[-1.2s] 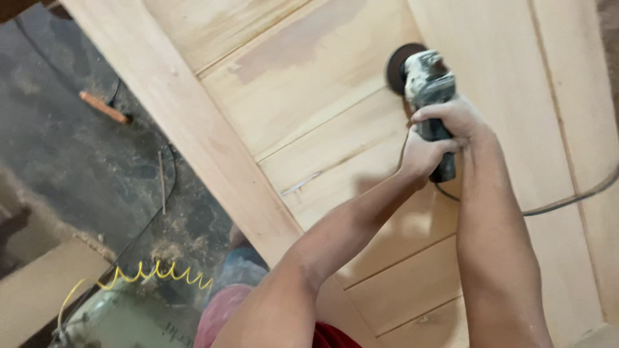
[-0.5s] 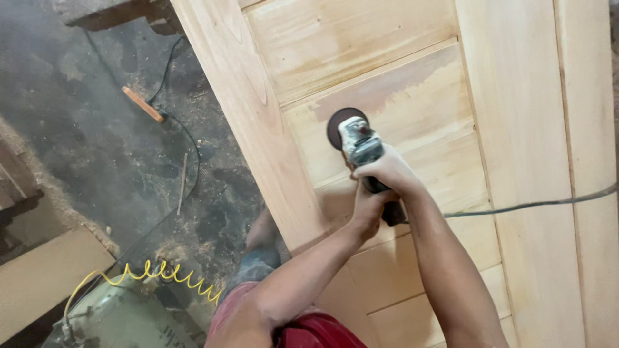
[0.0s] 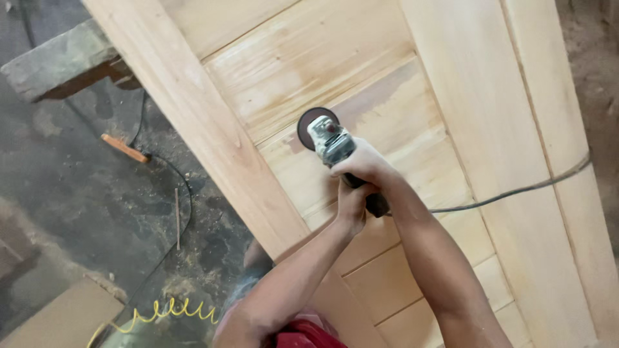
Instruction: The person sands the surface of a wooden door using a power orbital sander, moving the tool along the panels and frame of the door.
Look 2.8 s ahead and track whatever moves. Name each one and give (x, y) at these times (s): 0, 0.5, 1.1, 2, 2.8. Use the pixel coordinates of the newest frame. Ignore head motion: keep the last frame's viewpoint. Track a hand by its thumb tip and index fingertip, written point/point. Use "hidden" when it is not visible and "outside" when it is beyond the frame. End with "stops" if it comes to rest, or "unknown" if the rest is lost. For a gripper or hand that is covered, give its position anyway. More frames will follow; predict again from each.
power sander with round brown disc and cord: (339, 155) (414, 107) (392, 115) (316, 171) (350, 149)
left hand: (377, 189)/(369, 171) (443, 147)/(432, 128) (421, 155)/(406, 136) (354, 203)/(345, 185) (381, 188)/(373, 169)
right hand: (331, 171)/(327, 154) (405, 124)/(404, 115) (383, 132)/(381, 124) (308, 189)/(304, 175) (341, 167)/(340, 154)

